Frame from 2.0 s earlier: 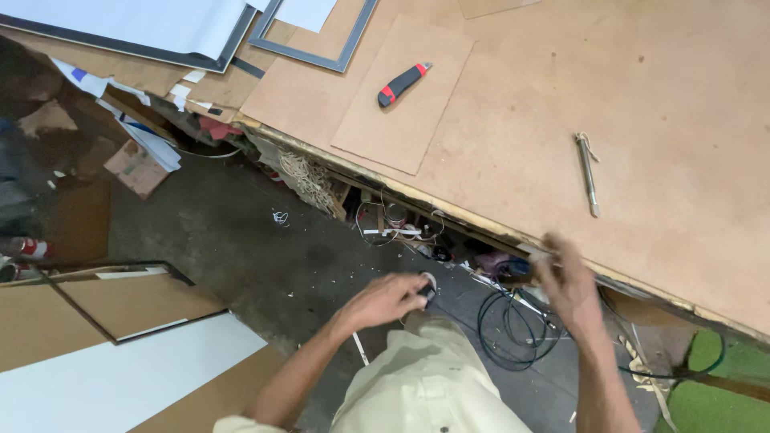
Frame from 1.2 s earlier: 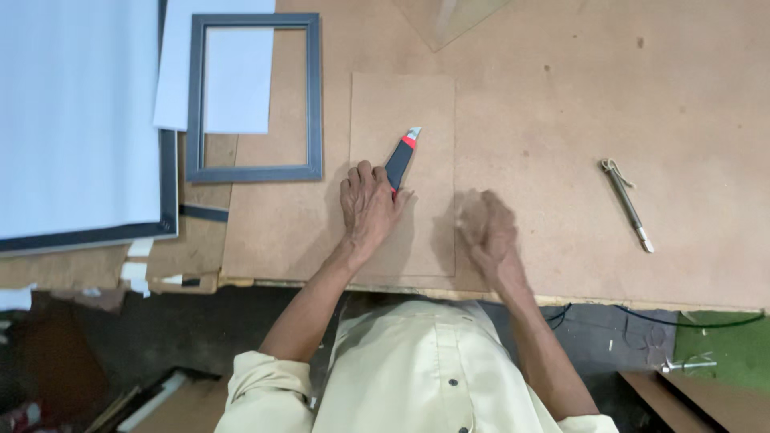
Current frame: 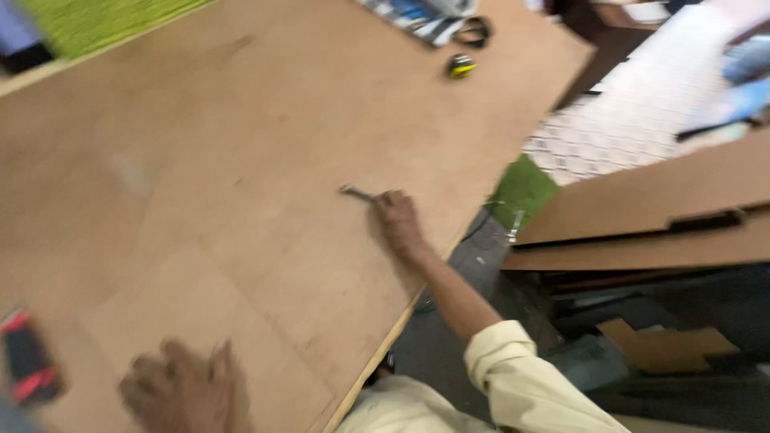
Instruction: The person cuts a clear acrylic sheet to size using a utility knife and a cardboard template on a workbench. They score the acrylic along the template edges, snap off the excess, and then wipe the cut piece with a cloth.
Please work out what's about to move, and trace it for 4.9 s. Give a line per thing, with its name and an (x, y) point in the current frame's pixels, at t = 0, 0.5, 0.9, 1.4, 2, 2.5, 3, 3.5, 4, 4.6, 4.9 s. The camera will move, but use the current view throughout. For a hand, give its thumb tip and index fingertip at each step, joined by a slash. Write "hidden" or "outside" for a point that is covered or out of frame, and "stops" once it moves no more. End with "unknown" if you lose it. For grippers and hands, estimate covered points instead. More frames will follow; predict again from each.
red and black utility knife: (28, 357) (28, 311) (94, 321) (356, 240) (259, 210) (252, 212) (251, 210) (266, 220) (325, 264) (414, 224) (373, 202)
brown backing board: (211, 349) (211, 349) (233, 332) (243, 332) (269, 305) (269, 305) (269, 305) (269, 305) (269, 305) (279, 306) (316, 289)
metal glass cutter: (373, 200) (386, 191) stops
left hand: (215, 351)/(158, 349) (74, 327)/(15, 346) (134, 327)/(111, 337) (282, 360)/(224, 322) (299, 304)/(238, 239) (300, 307)/(237, 240) (297, 306)/(233, 239) (298, 306)/(232, 239) (298, 306)/(235, 239) (308, 304)/(232, 251) (308, 266)/(234, 291)
right hand: (386, 210)/(376, 198) (310, 338)/(306, 294) (284, 326)/(275, 299) (349, 240)/(348, 223) (267, 215)/(249, 199) (262, 216)/(241, 202) (261, 214)/(239, 202) (275, 228)/(255, 217) (330, 277)/(304, 260) (419, 261)/(407, 236) (371, 229)/(364, 203)

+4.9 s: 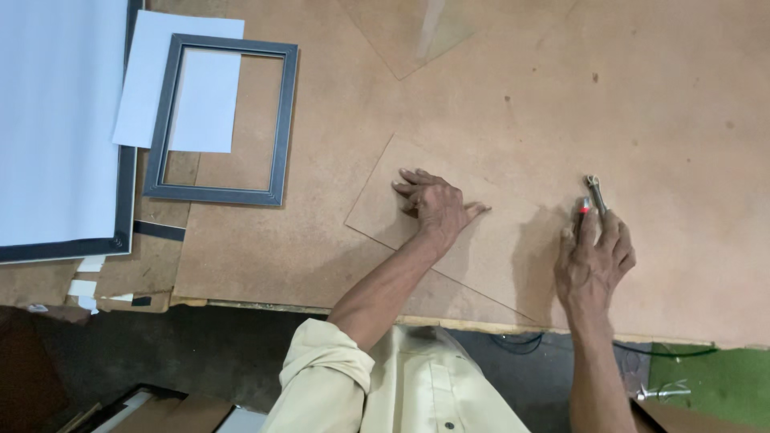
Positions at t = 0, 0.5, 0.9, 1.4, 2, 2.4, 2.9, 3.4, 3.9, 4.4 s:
red and black utility knife: (584, 220) (589, 244) stops
brown backing board: (463, 229) (467, 233) (467, 233) (467, 233) (467, 233) (470, 233) (543, 163) (551, 146) stops
clear acrylic sheet: (407, 26) outside (397, 2) outside (458, 231) (454, 222) (480, 186) (495, 196) stops
left hand: (487, 207)/(425, 168) (392, 32)/(385, 15) outside outside (451, 198)/(459, 170) (500, 217)/(506, 187) (496, 141)/(473, 127) (437, 173)/(432, 156) (439, 184)/(415, 145) (440, 184)/(414, 159)
right hand: (567, 237)/(592, 212) (427, 190)/(450, 168) (374, 102)/(404, 76) (493, 104)/(490, 103) (520, 265)/(532, 247) (470, 294)/(497, 269) (487, 270)/(527, 246) (514, 211)/(550, 200) (502, 203)/(546, 194) (502, 205)/(545, 199)

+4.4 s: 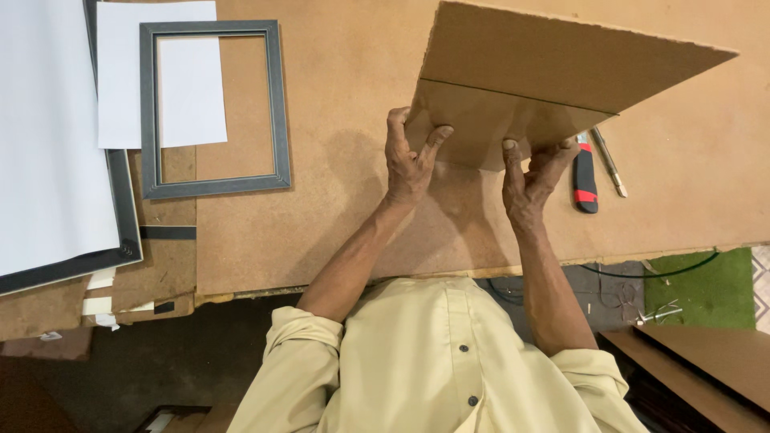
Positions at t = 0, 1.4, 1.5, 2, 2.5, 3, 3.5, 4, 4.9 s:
red and black utility knife: (585, 176) (585, 176) (585, 176) (604, 162) (610, 185) (547, 172) (514, 153) (514, 162) (518, 155)
brown backing board: (541, 82) (455, 184) stops
clear acrylic sheet: (505, 125) (428, 191) stops
left hand: (449, 131)/(417, 111) (444, 172)/(444, 121) (442, 173)/(442, 118) (374, 171)/(347, 165) (459, 211)/(452, 158) (472, 242)/(483, 166) stops
right hand: (509, 144)/(550, 130) (491, 249)/(488, 260) (579, 197)/(580, 205) (613, 175)/(608, 175) (608, 189)/(616, 175) (550, 182)/(554, 153) (530, 168)/(526, 140) (529, 175)/(523, 150) (531, 167)/(530, 139)

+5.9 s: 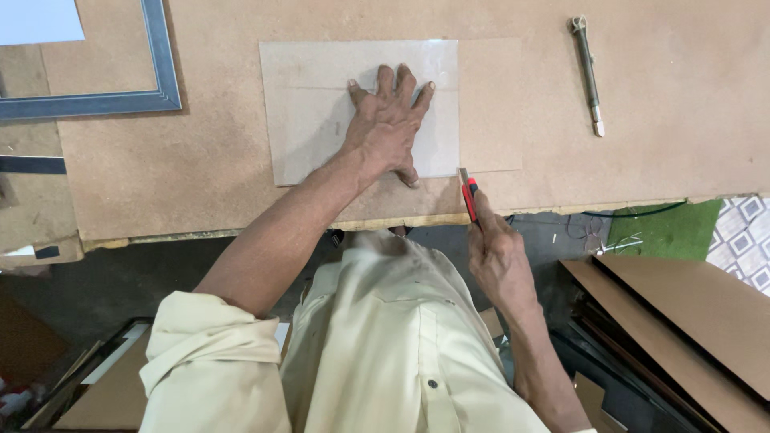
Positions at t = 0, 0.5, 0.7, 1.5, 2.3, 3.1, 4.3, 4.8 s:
red and black utility knife: (472, 198) (485, 85) (473, 75) (471, 194) (498, 133) (477, 87) (488, 86) (483, 82)
right hand: (473, 224)/(476, 185) (488, 111)/(497, 71) (482, 99)/(485, 60) (478, 226)/(480, 187) (498, 161)/(512, 115) (487, 107)/(486, 66) (492, 109)/(501, 70) (487, 108)/(494, 65)

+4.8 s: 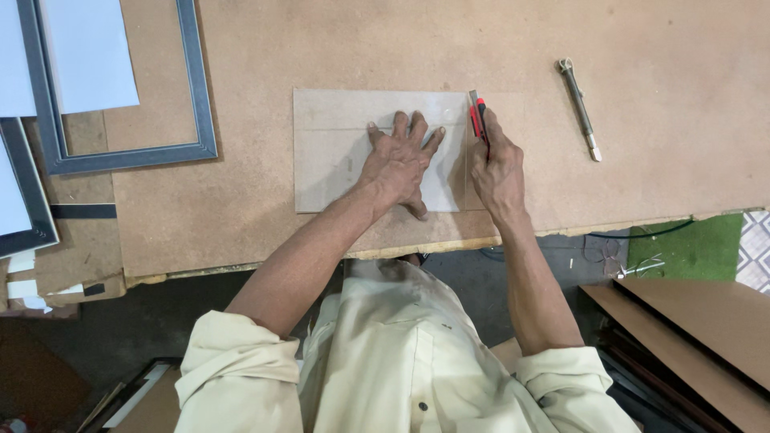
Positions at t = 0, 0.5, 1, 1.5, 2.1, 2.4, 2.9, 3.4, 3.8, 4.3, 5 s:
red and black utility knife: (480, 120) (475, 111) (475, 231) (524, 138) (482, 119) (479, 119) (481, 115) (486, 150) (478, 187) (472, 250) (592, 182)
clear acrylic sheet: (380, 150) (380, 150) (380, 150) (367, 154) (346, 147) stops
left hand: (417, 224)/(437, 129) (417, 223)/(437, 127) (416, 225)/(439, 133) (405, 232)/(426, 136) (438, 221)/(445, 142) (439, 223)/(446, 144) (440, 221)/(439, 138) (437, 226)/(444, 145) (433, 217)/(441, 137) (436, 218)/(444, 139) (459, 212)/(463, 143)
right hand: (485, 142)/(489, 106) (486, 138)/(483, 106) (479, 262)/(480, 225) (514, 152)/(540, 121) (482, 148)/(484, 108) (481, 144)/(482, 108) (485, 137)/(484, 105) (487, 180)/(487, 141) (474, 218)/(478, 179) (469, 286)/(479, 246) (488, 194)/(536, 172)

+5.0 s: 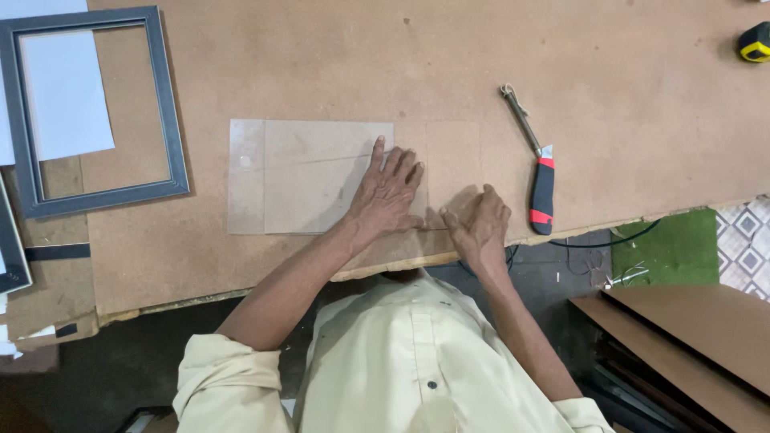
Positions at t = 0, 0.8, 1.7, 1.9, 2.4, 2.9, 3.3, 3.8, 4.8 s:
red and black utility knife: (543, 192) (543, 192) (543, 192) (543, 192) (543, 192) (561, 179) (449, 149) (437, 146) (521, 171)
small brown board offcut: (455, 172) (446, 147) (680, 298) (725, 226) hidden hidden hidden hidden hidden
left hand: (423, 228)/(420, 164) (419, 222)/(420, 160) (389, 237)/(393, 190) unknown
right hand: (449, 210)/(491, 186) (442, 184)/(464, 176) (691, 310)/(697, 311) (743, 240)/(743, 235) (709, 261)/(708, 266) (546, 201)/(566, 184) (448, 168)/(453, 141) (441, 162)/(439, 135) (512, 191)/(527, 166)

